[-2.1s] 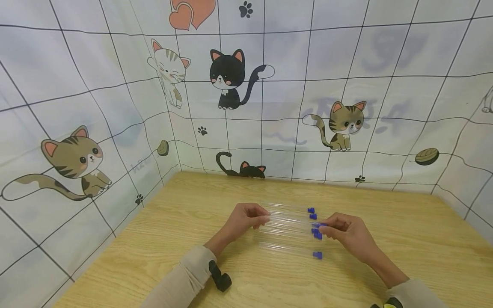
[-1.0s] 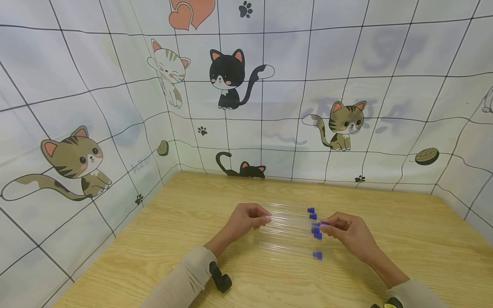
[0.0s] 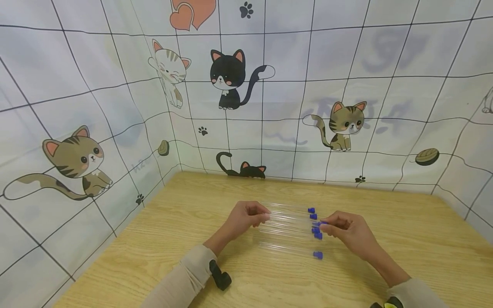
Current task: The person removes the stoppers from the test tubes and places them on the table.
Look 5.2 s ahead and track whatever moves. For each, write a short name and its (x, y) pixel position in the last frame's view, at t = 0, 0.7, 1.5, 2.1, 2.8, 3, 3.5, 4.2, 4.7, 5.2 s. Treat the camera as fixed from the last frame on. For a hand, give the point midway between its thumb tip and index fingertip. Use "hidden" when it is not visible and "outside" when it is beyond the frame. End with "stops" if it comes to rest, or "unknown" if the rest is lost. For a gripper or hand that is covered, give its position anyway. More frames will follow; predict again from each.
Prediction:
clear test tube: (293, 219) (292, 219) (293, 218) (294, 218) (260, 198) (273, 209) (281, 218) (282, 226) (282, 228) (283, 231)
blue stopper: (322, 223) (321, 224) (322, 223) (324, 223) (361, 210) (348, 214) (333, 228) (325, 238) (322, 242) (320, 245)
left hand: (272, 216) (269, 216) (271, 215) (272, 215) (245, 198) (253, 205) (258, 216) (258, 224) (258, 227) (260, 229)
right hand: (326, 226) (324, 227) (327, 226) (328, 227) (359, 215) (355, 218) (338, 229) (330, 240) (328, 244) (326, 246)

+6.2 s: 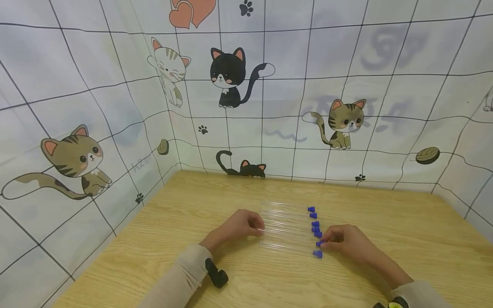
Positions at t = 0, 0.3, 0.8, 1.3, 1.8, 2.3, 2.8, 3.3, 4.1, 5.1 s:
left hand: (266, 233) (268, 234) (269, 236) (268, 236) (267, 236) (268, 235) (266, 233) (266, 239) (264, 246) (268, 240)

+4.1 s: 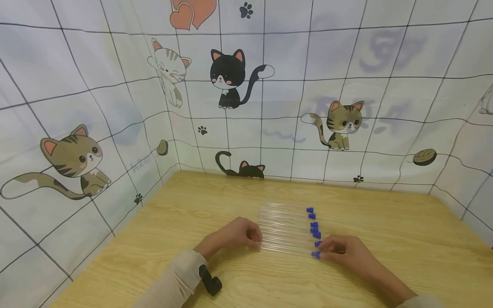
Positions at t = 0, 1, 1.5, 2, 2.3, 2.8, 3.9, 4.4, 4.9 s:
clear test tube: (287, 250) (289, 242) stops
blue stopper: (317, 255) (320, 248) (322, 243) (322, 246) (321, 250) (321, 248) (323, 245) stops
left hand: (263, 247) (267, 240) (271, 239) stops

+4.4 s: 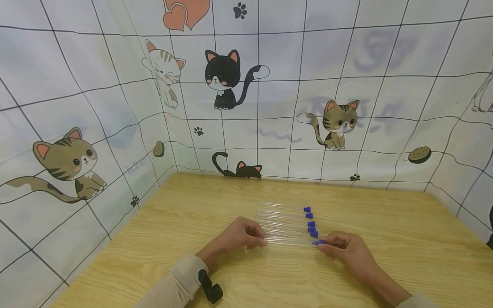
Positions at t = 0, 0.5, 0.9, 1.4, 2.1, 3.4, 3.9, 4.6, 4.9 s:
clear test tube: (290, 241) (290, 241) (291, 240) (289, 240) (289, 241) (270, 224) (276, 245) (281, 247) (283, 248)
blue stopper: (320, 242) (320, 242) (321, 240) (319, 244) (319, 246) (336, 231) (319, 250) stops
left hand: (269, 243) (269, 243) (270, 243) (268, 240) (267, 238) (249, 221) (255, 238) (258, 245) (259, 246)
right hand: (323, 244) (323, 244) (323, 243) (322, 246) (323, 251) (337, 236) (322, 252) stops

